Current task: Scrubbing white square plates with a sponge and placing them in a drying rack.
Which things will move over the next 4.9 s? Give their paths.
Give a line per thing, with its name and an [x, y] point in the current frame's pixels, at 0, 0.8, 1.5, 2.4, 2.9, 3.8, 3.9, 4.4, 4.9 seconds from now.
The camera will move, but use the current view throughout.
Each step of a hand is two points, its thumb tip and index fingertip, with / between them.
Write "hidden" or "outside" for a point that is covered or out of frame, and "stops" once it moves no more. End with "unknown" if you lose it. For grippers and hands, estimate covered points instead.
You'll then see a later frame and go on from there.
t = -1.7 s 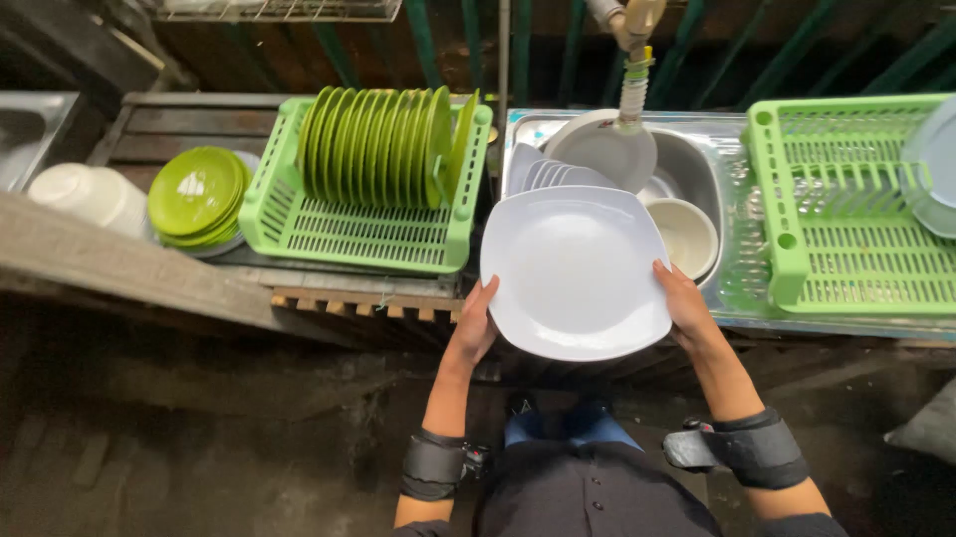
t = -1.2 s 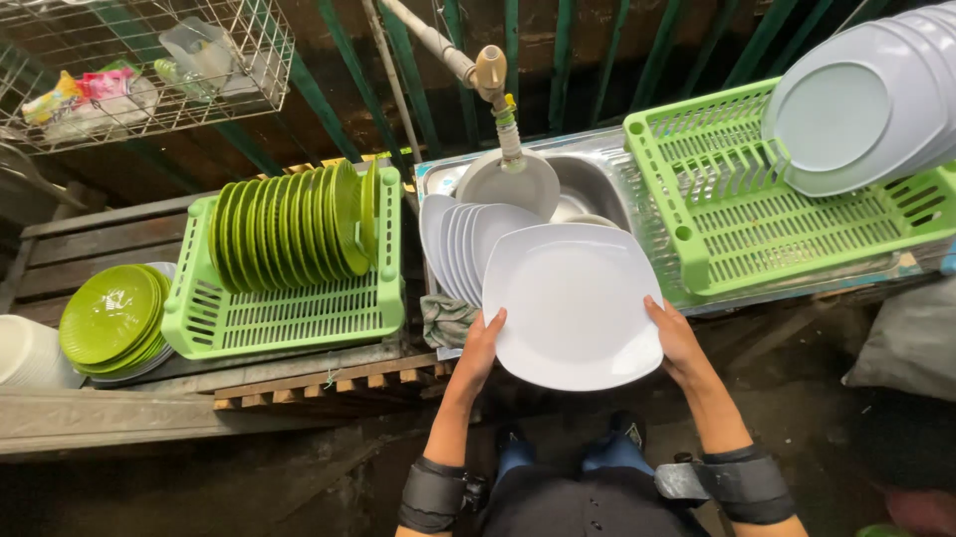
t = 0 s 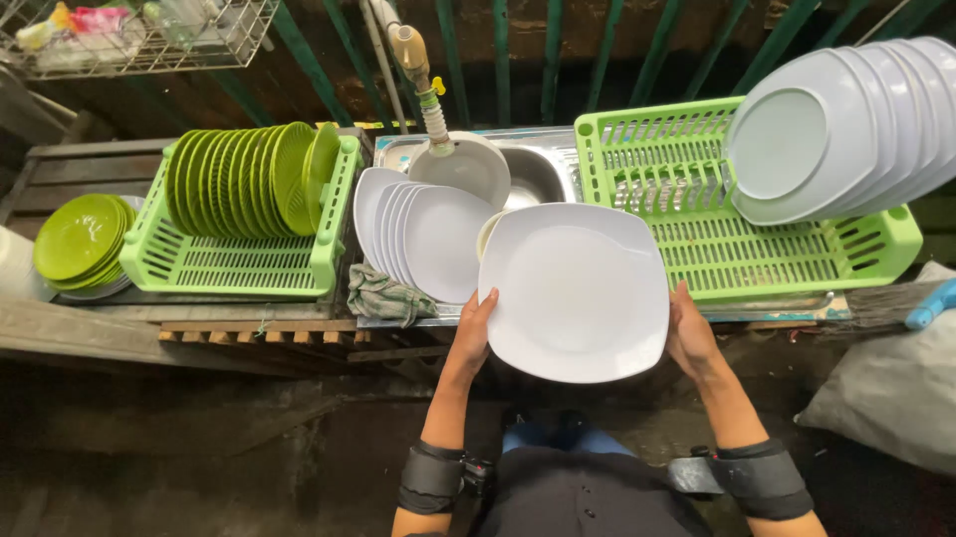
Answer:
white square plate: [574, 292] [735, 326] [878, 261] [766, 155] [767, 142] stops
left hand: [495, 291]/[504, 280] [614, 289]/[666, 283] [734, 273]/[706, 263] [702, 178]/[690, 186] [697, 204]/[690, 199] [701, 290]/[696, 275] [704, 293]/[694, 280] [615, 306]/[615, 287] [474, 316]/[484, 298]
right hand: [672, 285]/[642, 280] [828, 382]/[831, 366] [952, 274]/outside [762, 131]/[804, 79] [827, 163]/[864, 124] [917, 274]/[857, 263] [914, 279]/[858, 264] [829, 277]/[768, 259] [733, 279]/[689, 261]

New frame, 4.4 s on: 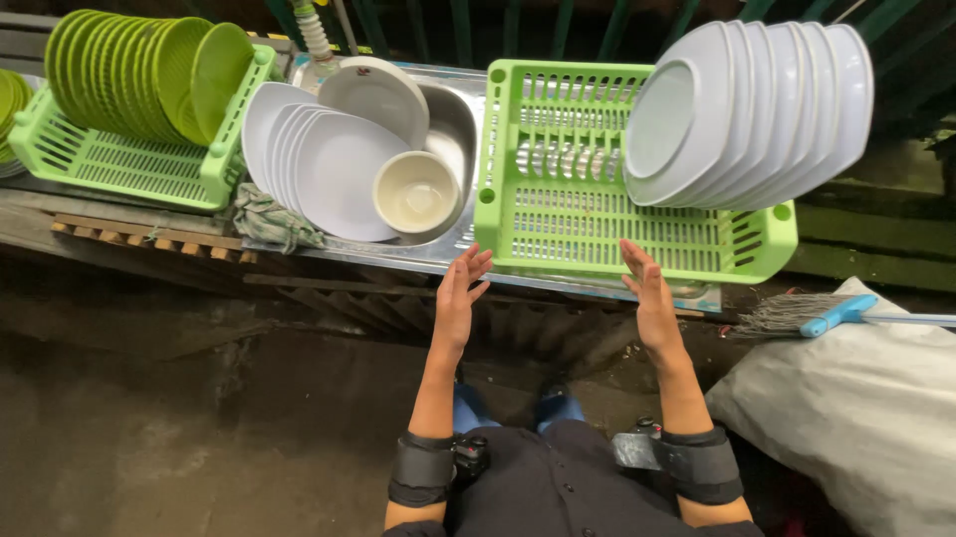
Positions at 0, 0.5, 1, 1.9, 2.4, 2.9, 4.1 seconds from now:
gray-green dishcloth: [275, 222] [275, 222] [275, 222] [275, 222] [275, 222] [276, 238] [408, 274]
left hand: [458, 261]/[476, 245] [320, 249]/[347, 235] [331, 241]/[359, 230] [186, 233]/[222, 217] [65, 235]/[110, 217] [98, 240]/[135, 226] [332, 191]/[325, 189]
right hand: [657, 265]/[627, 242] [564, 252]/[549, 230] [600, 277]/[578, 251] [424, 228]/[425, 214] [204, 240]/[205, 210] [255, 251]/[251, 217] [409, 244]/[402, 243]

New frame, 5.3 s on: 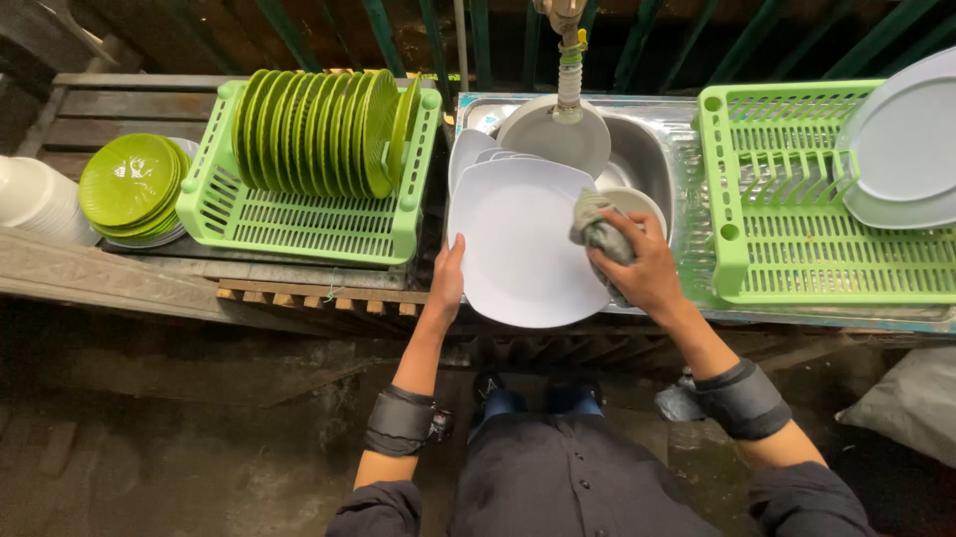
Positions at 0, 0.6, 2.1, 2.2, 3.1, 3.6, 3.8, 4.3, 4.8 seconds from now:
white square plate: [529, 242] [571, 264] [601, 271] [597, 276] [589, 259] [564, 247] [576, 263] [561, 257] [589, 276]
gray-green dishcloth: [600, 228] [583, 212] [540, 248] [564, 220] [558, 223] [560, 265] [609, 213] [542, 300] [586, 224]
left hand: [459, 236]/[467, 229] [494, 261]/[512, 248] [525, 263]/[539, 246] [528, 265]/[539, 249] [506, 261]/[527, 251] [487, 261]/[501, 250] [504, 269]/[516, 257] [491, 269]/[506, 260] [519, 273]/[535, 262]
right hand: [596, 252]/[610, 210] [581, 234]/[587, 197] [540, 278]/[531, 246] [556, 248]/[554, 219] [550, 255]/[547, 226] [558, 301]/[548, 273] [601, 244]/[601, 217] [547, 342]/[536, 305] [582, 260]/[583, 225]

